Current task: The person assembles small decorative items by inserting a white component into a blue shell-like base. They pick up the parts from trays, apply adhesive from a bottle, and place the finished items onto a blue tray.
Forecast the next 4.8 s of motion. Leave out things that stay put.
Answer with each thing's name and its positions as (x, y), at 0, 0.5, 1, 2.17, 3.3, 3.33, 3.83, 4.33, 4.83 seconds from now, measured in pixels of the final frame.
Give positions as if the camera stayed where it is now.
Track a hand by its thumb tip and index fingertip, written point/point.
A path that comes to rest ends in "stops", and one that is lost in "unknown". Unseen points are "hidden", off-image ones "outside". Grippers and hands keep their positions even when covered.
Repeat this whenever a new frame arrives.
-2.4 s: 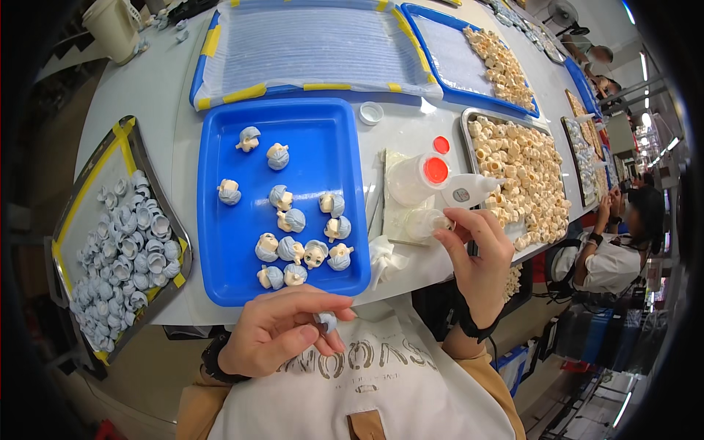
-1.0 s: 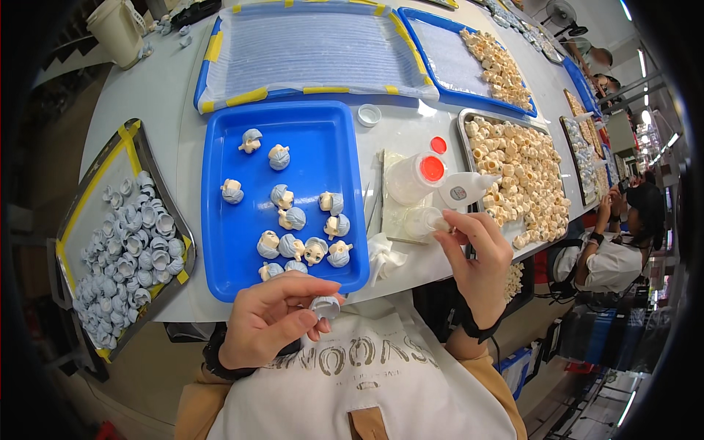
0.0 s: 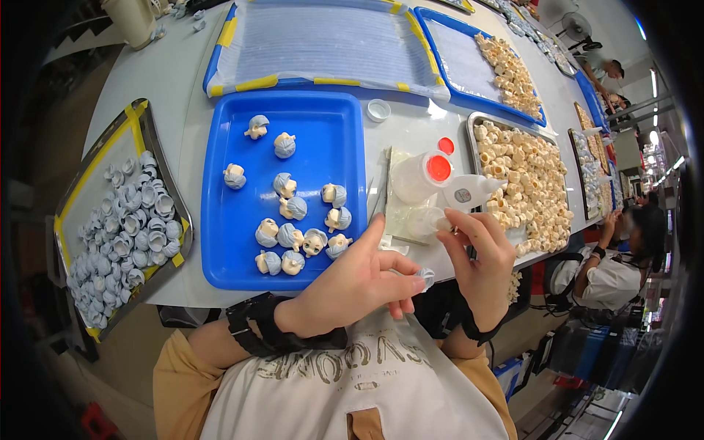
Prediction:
light blue hair shell: (425, 279) (425, 292) (367, 273) (350, 295) hidden hidden hidden hidden hidden
cream doll head: (443, 224) (448, 225) (450, 273) (366, 295) (321, 264) stops
left hand: (418, 284)/(393, 219) (421, 297)/(389, 232) (349, 298)/(368, 251) (343, 289)/(339, 237) (118, 297)/(77, 262) (111, 291)/(74, 246) (138, 157)/(137, 148) (158, 178)/(156, 154) (159, 174)/(152, 150)
right hand: (442, 234)/(451, 214) (448, 237)/(458, 217) (420, 293)/(456, 258) (336, 320)/(353, 267) (364, 280)/(366, 229) (364, 280)/(366, 230) (364, 281)/(369, 234) (360, 283)/(360, 240) (361, 281)/(358, 242)

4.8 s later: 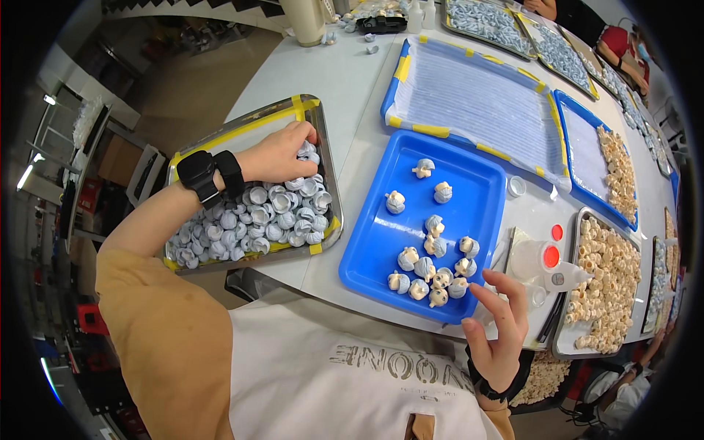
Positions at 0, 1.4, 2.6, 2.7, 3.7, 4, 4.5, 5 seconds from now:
handful of light blue hair shells: (307, 152) (301, 151) (286, 140) (286, 140) (267, 97) (428, 294) (416, 253) (403, 272)
left hand: (311, 167)/(309, 144) (321, 165)/(311, 156) (307, 149)/(296, 145) (307, 149)/(296, 146) (268, 57)/(289, 87) (417, 268)/(434, 295) (408, 259)/(418, 240) (405, 258)/(436, 248)
right hand: (461, 321)/(475, 290) (452, 320)/(463, 291) (450, 321)/(459, 293) (450, 321)/(459, 293) (429, 366)/(439, 339) (338, 340)/(304, 330) (354, 303)/(333, 274) (367, 303)/(378, 261)

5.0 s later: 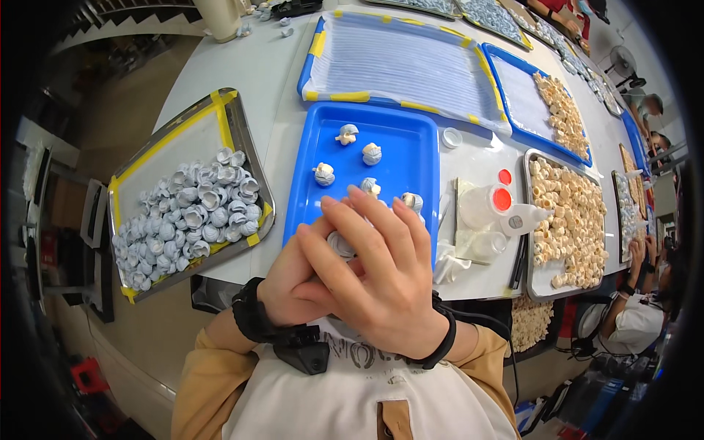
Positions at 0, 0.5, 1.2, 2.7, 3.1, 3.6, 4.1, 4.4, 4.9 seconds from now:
handful of light blue hair shells: (342, 244) (345, 248) (356, 277) (357, 282) (350, 264) (349, 287) (339, 321) (335, 324) (364, 318)
left hand: (339, 229)/(374, 213) (336, 189)/(367, 201) (368, 232)/(392, 249) (384, 293)/(392, 288) (349, 228)/(372, 233) (354, 262)/(365, 265) (361, 342)/(375, 324) (360, 345)/(378, 329) (354, 340)/(376, 314)
right hand: (312, 284)/(310, 237) (332, 278)/(338, 222) (373, 291)/(383, 239) (389, 347)/(380, 329) (349, 339)/(329, 316) (364, 353)/(357, 337) (396, 335)/(395, 322) (386, 328)/(396, 310) (383, 334)/(395, 302)

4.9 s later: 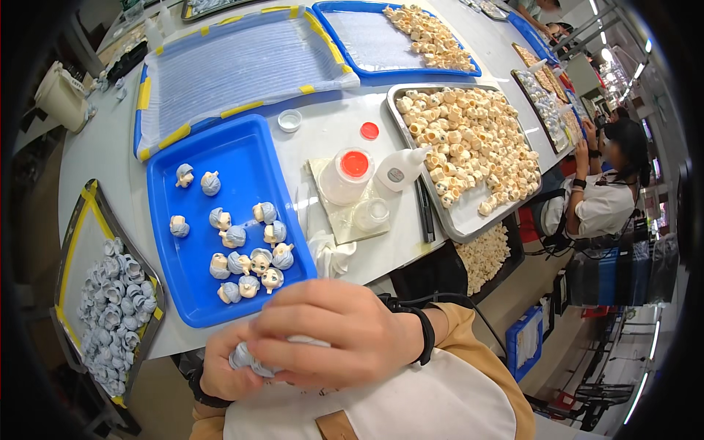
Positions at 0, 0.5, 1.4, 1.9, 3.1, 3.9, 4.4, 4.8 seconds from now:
handful of light blue hair shells: (251, 357) (258, 329) (272, 327) (280, 323) (270, 325) stops
cream doll head: hidden (486, 206) (304, 321) (301, 318) (388, 208) (405, 212) (303, 316) (298, 325)
light blue hair shell: hidden (276, 324) (295, 323) (296, 315) (296, 319) (297, 320) (292, 319) (290, 329)
left hand: (250, 381)/(277, 340) (255, 339)/(293, 311) (281, 335)/(307, 316) (291, 325)/(307, 316) (283, 330)/(296, 313) (286, 333)/(295, 312) (286, 333)/(296, 309) (279, 332)/(296, 314)
right hand: (275, 366)/(256, 339) (496, 198)/(499, 196) (322, 331)/(301, 335) (320, 324)/(291, 312) (399, 219)/(390, 196) (405, 223)/(413, 204) (321, 326)/(297, 307) (311, 342)/(283, 309)

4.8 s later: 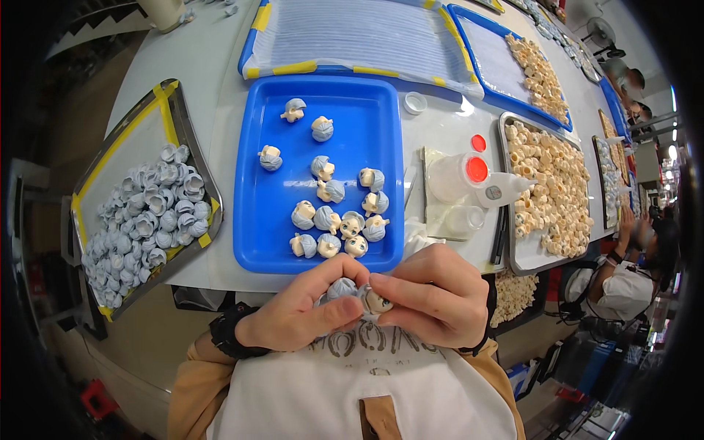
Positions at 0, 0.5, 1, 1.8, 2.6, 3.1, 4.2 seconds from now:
cream doll head: (355, 246) (355, 246) (355, 246) (365, 227) (373, 234) stops
handful of light blue hair shells: (341, 291) (344, 290) (345, 296) (305, 278) (314, 271) (307, 269) (318, 278)
cream doll head: (377, 300) (378, 288) (380, 287) hidden hidden hidden (322, 237)
light blue hair shell: (366, 302) (369, 295) (378, 296) hidden hidden hidden (322, 235)
cream doll head: hidden hidden hidden hidden (559, 241) (382, 300) (367, 283)
left hand: (359, 303)/(370, 288) (361, 286)/(378, 283) (367, 288)/(368, 308) (311, 282)/(334, 246) (336, 287)/(352, 270) (328, 287)/(343, 259) (348, 296)/(360, 259)
right hand: (378, 321)/(377, 280) (360, 306)/(374, 259) (369, 313)/(379, 272) (372, 278)/(364, 246) (557, 243)/(564, 231) (364, 327)/(382, 284) (370, 299)/(373, 273)

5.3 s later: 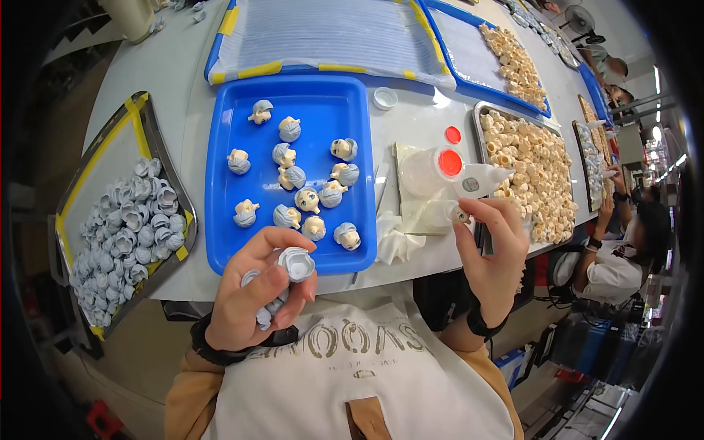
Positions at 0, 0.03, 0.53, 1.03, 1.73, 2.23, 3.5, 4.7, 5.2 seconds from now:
handful of light blue hair shells: (267, 295) (268, 294) (272, 283) (288, 298) (293, 295) (287, 290) (323, 295) (303, 299) (299, 295)
cream doll head: (459, 216) (459, 215) (462, 220) (374, 301) (348, 290) (355, 275) (328, 245) stops
light blue hair shell: (296, 264) (296, 265) (309, 278) (335, 296) (336, 289) (345, 279) hidden hidden hidden
cream doll head: hidden hidden hidden hidden hidden hidden (531, 213) (361, 299) (359, 290)
left hand: (276, 267)/(308, 246) (276, 267)/(309, 245) (294, 293)/(314, 254) (337, 322)/(338, 270) (335, 295)/(339, 277) (325, 289)/(322, 290) (326, 312)/(347, 261) (339, 308)/(358, 270) (334, 303)/(348, 267)
right hand: (464, 226)/(470, 204) (463, 226)/(469, 204) (461, 234)/(475, 219) (385, 305)/(389, 285) (336, 303)/(350, 266) (351, 291)/(356, 256) (530, 214)/(536, 209) (348, 319)/(365, 289) (340, 314)/(361, 279)

